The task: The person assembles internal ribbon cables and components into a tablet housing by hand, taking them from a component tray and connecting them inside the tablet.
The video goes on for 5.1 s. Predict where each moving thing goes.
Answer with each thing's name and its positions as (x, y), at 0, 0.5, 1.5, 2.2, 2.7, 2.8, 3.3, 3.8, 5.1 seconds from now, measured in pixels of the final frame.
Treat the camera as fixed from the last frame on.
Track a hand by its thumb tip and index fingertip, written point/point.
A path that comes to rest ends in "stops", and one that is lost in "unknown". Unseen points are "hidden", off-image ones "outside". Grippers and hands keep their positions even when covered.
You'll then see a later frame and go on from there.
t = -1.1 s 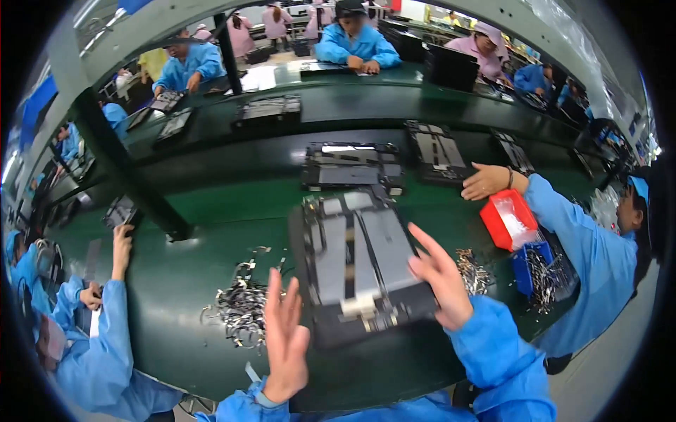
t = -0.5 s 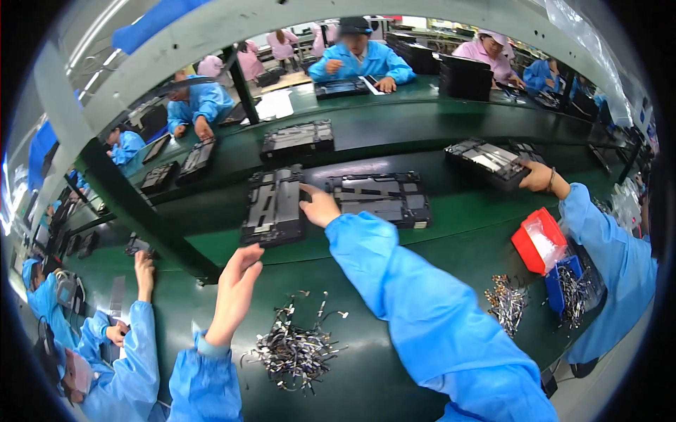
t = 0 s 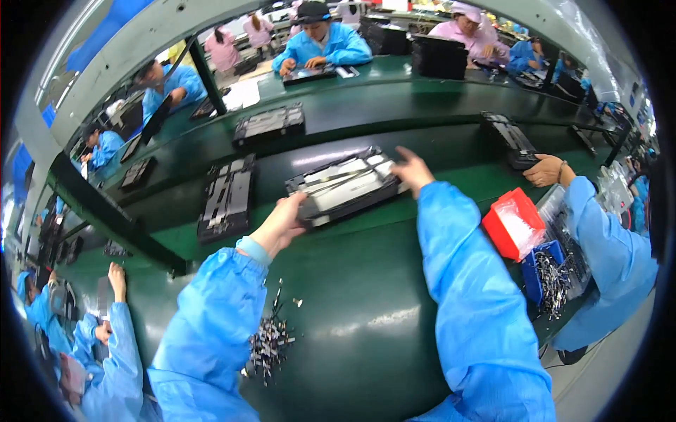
open black tablet housing: (344, 187) (373, 297) (375, 306) stops
thin black ribbon cable: hidden hidden (351, 329) (371, 343) (382, 350) (375, 348) (347, 339) (358, 340) (347, 307)
left hand: (306, 194)/(304, 199) (276, 309)/(276, 299) (310, 324)/(324, 303) (385, 383)/(391, 369) (385, 386)/(389, 360) (386, 384)/(391, 361) (350, 366)/(355, 360) (360, 377)/(363, 362) (325, 337)/(333, 323)
right hand: (387, 166)/(392, 149) (384, 245)/(357, 223) (361, 342)/(354, 336) (390, 377)/(387, 367) (397, 368)/(394, 358) (402, 366)/(398, 357) (509, 214)/(512, 215) (446, 296)/(432, 281) (350, 304)/(349, 299)

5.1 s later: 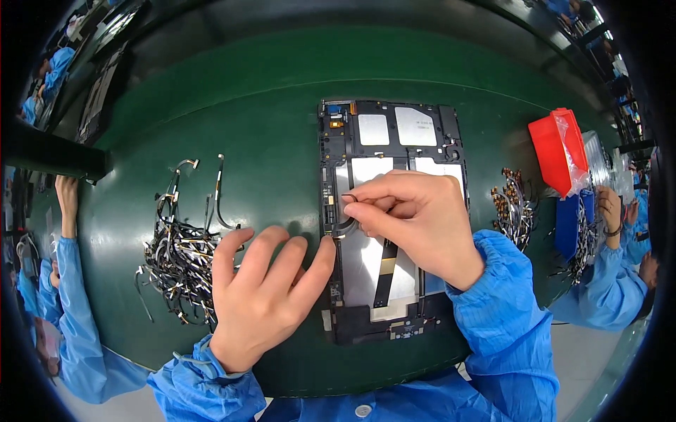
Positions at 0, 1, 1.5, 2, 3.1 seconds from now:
thin black ribbon cable: (350, 218) (352, 216) (356, 201) (355, 201) (353, 208)
left hand: (305, 264)/(322, 242) (360, 282)/(359, 260) (362, 284)/(353, 263) (359, 290)/(347, 265) (333, 310)/(328, 274)
right hand: (354, 209)/(352, 199) (362, 206)/(354, 196) (362, 185)/(360, 172) (357, 181)/(357, 170) (433, 245)/(408, 211)

